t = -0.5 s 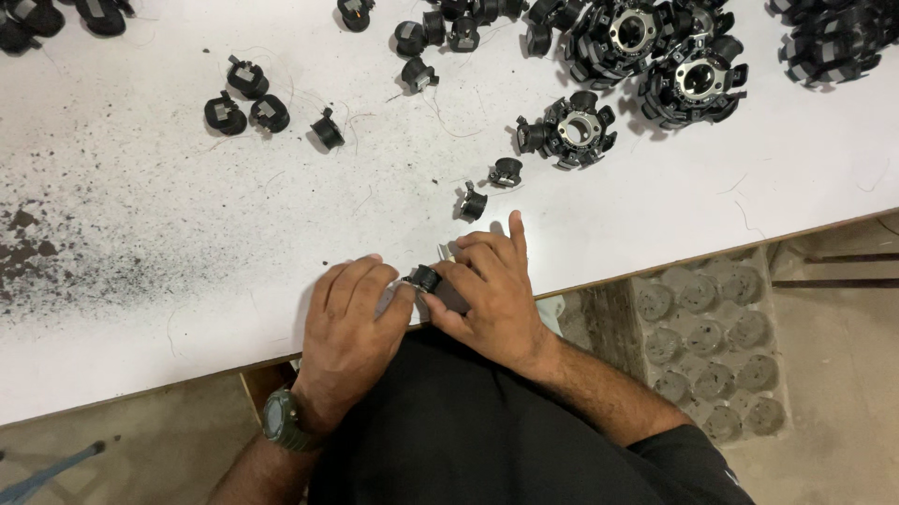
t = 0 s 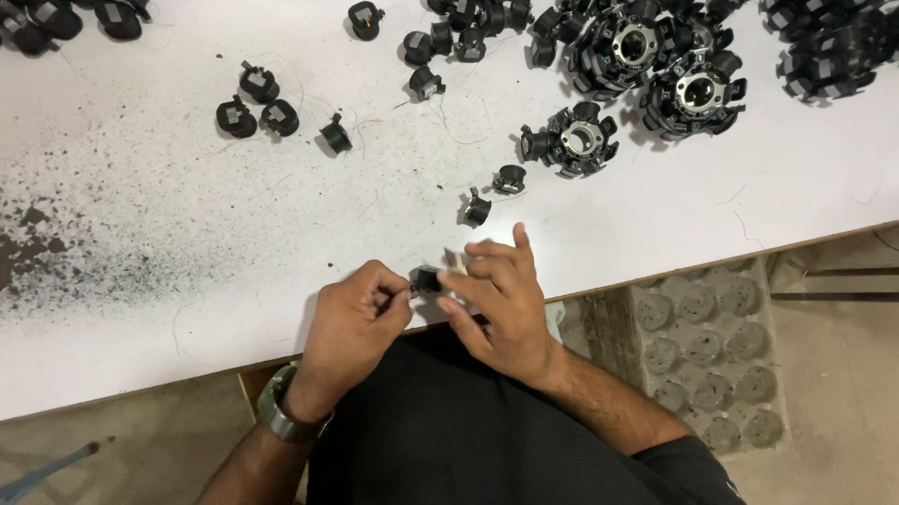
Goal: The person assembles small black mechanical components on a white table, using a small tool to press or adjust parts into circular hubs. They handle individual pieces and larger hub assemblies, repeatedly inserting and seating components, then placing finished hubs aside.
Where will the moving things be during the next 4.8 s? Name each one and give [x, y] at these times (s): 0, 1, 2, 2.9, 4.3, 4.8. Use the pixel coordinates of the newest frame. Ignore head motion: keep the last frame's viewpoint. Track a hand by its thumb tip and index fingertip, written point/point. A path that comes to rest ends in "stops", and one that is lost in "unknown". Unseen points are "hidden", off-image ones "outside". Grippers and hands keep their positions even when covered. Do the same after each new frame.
small black coil bobbin: [424, 281] [476, 176] stops
small black coil bobbin: [336, 136] [336, 136] [419, 284] stops
small black coil bobbin: [279, 116] [276, 115] [288, 85] stops
small metal snips: [455, 262] [477, 250] [460, 267] [453, 327] hidden [438, 259]
left hand: [409, 293]/[405, 295] [360, 151]/[315, 149] [409, 303]/[404, 298] [401, 311]/[402, 307] [400, 305]/[401, 292] [391, 296]/[390, 285]
right hand: [443, 304]/[442, 280] [478, 270]/[466, 259] [437, 305]/[442, 284] [431, 319]/[432, 308] [428, 315]/[418, 308] [418, 304]/[427, 269]

